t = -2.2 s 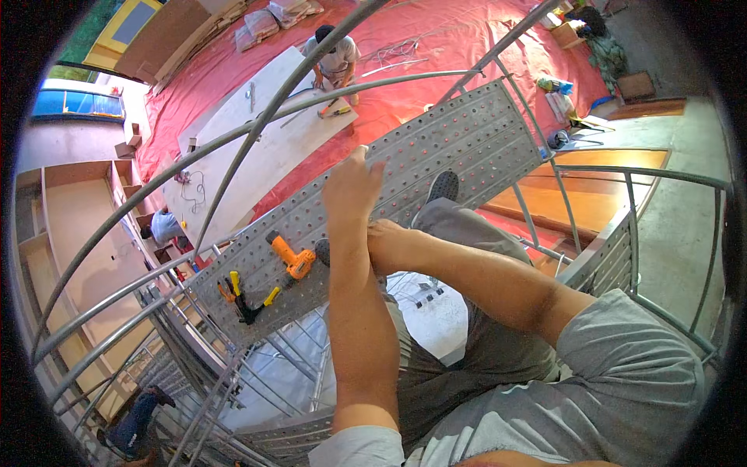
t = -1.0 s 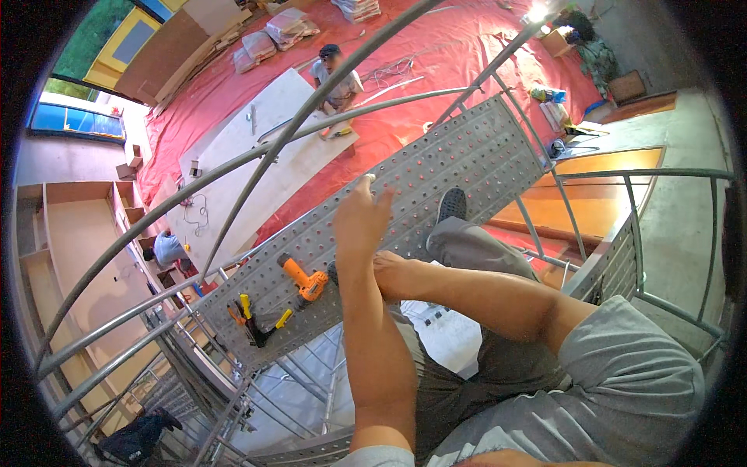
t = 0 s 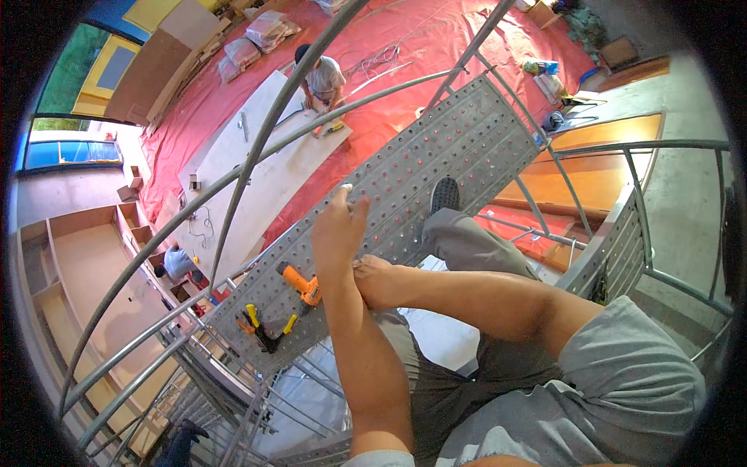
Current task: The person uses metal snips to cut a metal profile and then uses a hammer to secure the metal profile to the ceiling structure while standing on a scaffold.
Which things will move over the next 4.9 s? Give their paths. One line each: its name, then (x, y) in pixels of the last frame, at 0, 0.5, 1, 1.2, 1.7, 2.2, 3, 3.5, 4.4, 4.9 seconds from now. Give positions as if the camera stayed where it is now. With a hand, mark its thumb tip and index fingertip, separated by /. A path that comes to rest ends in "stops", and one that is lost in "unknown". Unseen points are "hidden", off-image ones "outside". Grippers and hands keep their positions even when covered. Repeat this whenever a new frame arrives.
left hand: (368, 199)/(346, 190) (322, 178)/(308, 180) (288, 202)/(277, 189) (297, 201)/(285, 191) (257, 244)/(247, 240) (235, 175)/(206, 150) (239, 192)/(224, 199) (244, 190)/(229, 190) (246, 186)/(225, 198) (246, 187)/(224, 202)
right hand: (358, 303)/(350, 292) (363, 243)/(364, 233) (353, 224)/(352, 208) (351, 175)/(348, 164) (329, 119)/(335, 117) (328, 74)/(330, 81) (337, 95)/(340, 99) (338, 92)/(342, 95) stops

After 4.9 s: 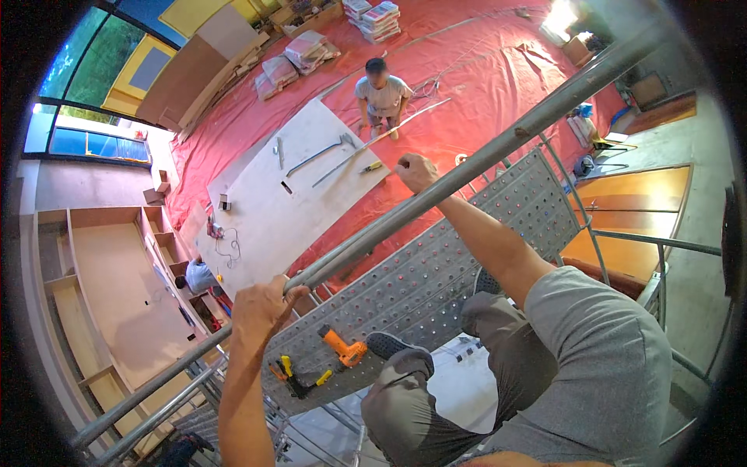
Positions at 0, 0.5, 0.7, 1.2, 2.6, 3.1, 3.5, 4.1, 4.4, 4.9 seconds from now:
claw hammer with orange and black handle: hidden (339, 104) (239, 158) (294, 415) (475, 386) (481, 391) (467, 392) (468, 410) (572, 434) (607, 355)
grey metal channel profile: hidden hidden hidden hidden outside outside outside (295, 462) outside outside
left hand: (310, 289)/(281, 292) (310, 287)/(278, 290) (308, 282)/(279, 280) (221, 447)/(244, 452) outside outside (412, 463)/(386, 451) (400, 463)/(385, 448) outside/(366, 459) outside/(387, 464)
right hand: (398, 166)/(401, 164) (391, 155)/(404, 125) (310, 170)/(303, 100) (427, 184)/(417, 179) (487, 419)/(486, 412) (487, 426)/(484, 420) (476, 435)/(479, 428) (475, 459)/(478, 448) outside (601, 368)/(605, 361)

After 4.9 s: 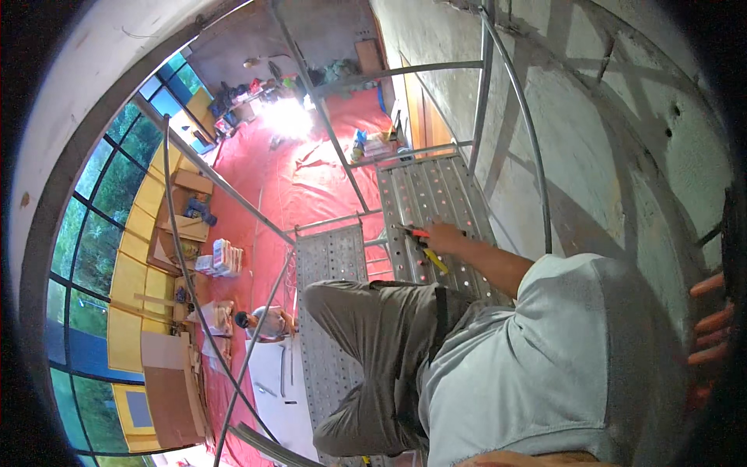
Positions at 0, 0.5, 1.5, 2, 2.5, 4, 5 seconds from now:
claw hammer with orange and black handle: (423, 233) (424, 242) (440, 195) (397, 282) (381, 222) (337, 267) (428, 213)
grey metal channel profile: (278, 451) (293, 416) (333, 452) (316, 435) (336, 379) (293, 359) (300, 331)
left hand: (324, 441)/(323, 439) (321, 428)/(327, 432) (365, 462)/outside (348, 447)/(341, 452) (344, 392)/(319, 380) (316, 335)/(304, 332) (294, 373)/(259, 358)
right hand: (428, 242)/(430, 235) (427, 245)/(432, 238) (350, 270)/(378, 276) (370, 322)/(389, 319) (352, 288)/(365, 293) (358, 294)/(351, 285) (432, 223)/(438, 218)

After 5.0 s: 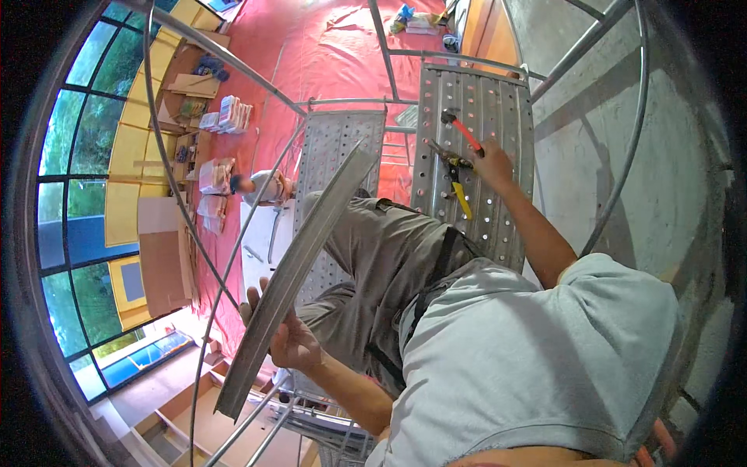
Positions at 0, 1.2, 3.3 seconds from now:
claw hammer with orange and black handle: (468, 135) hidden (499, 342)
grey metal channel profile: (289, 274) (245, 224) hidden
left hand: (278, 327)/(242, 303) (318, 237)/(276, 210) unknown
right hand: (470, 153)/(478, 149) (404, 153)/(397, 101) unknown

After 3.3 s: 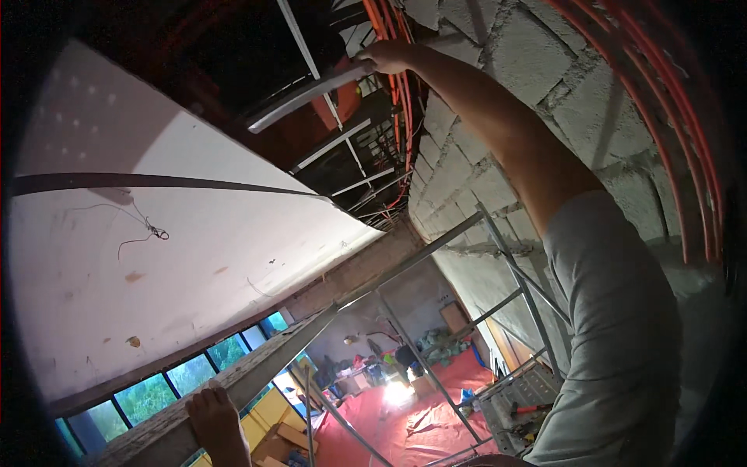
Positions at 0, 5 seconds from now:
grey metal channel profile: (350, 75) (376, 166)
left hand: (220, 403)/(209, 383) (205, 442)/(188, 416)
right hand: (363, 69)/(354, 60) (382, 148)/(379, 152)

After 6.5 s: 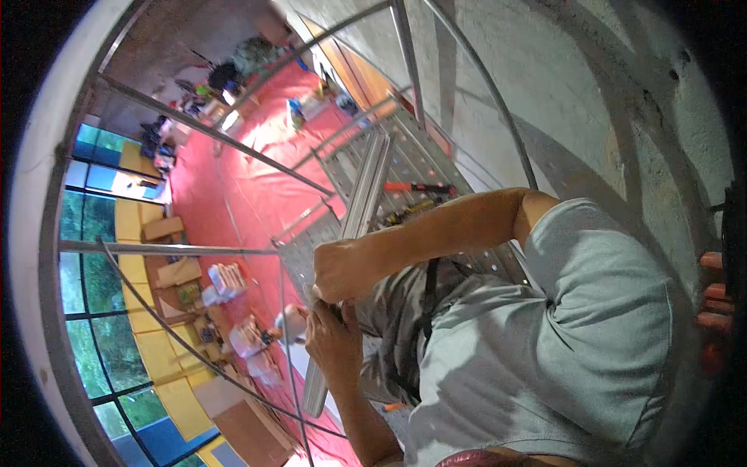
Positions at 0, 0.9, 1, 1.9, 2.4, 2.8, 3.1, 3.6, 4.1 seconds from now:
grey metal channel profile: (345, 251) (380, 325) (367, 360) (357, 354) (352, 333) (357, 329) (358, 330) (350, 320) (350, 318)
yellow-handled metal snips: (403, 215) (403, 215) (403, 215) (417, 211) (399, 267) (393, 263) (398, 264) (393, 265) (405, 272)
left hand: (351, 301)/(323, 296) (397, 371)/(379, 369) (387, 385)/(374, 386) (380, 384)/(387, 388) (370, 369)/(371, 378) (372, 369)/(371, 373) (373, 371)/(372, 377) (365, 337)/(337, 330) (363, 325)/(362, 333)
right hand: (352, 293)/(340, 285) (402, 375)/(387, 369) (389, 354)/(377, 346) (434, 221)/(435, 206) (431, 279)/(416, 263) (424, 280)/(412, 265) (429, 278)/(412, 261) (419, 276)/(410, 264) (433, 284)/(411, 265)

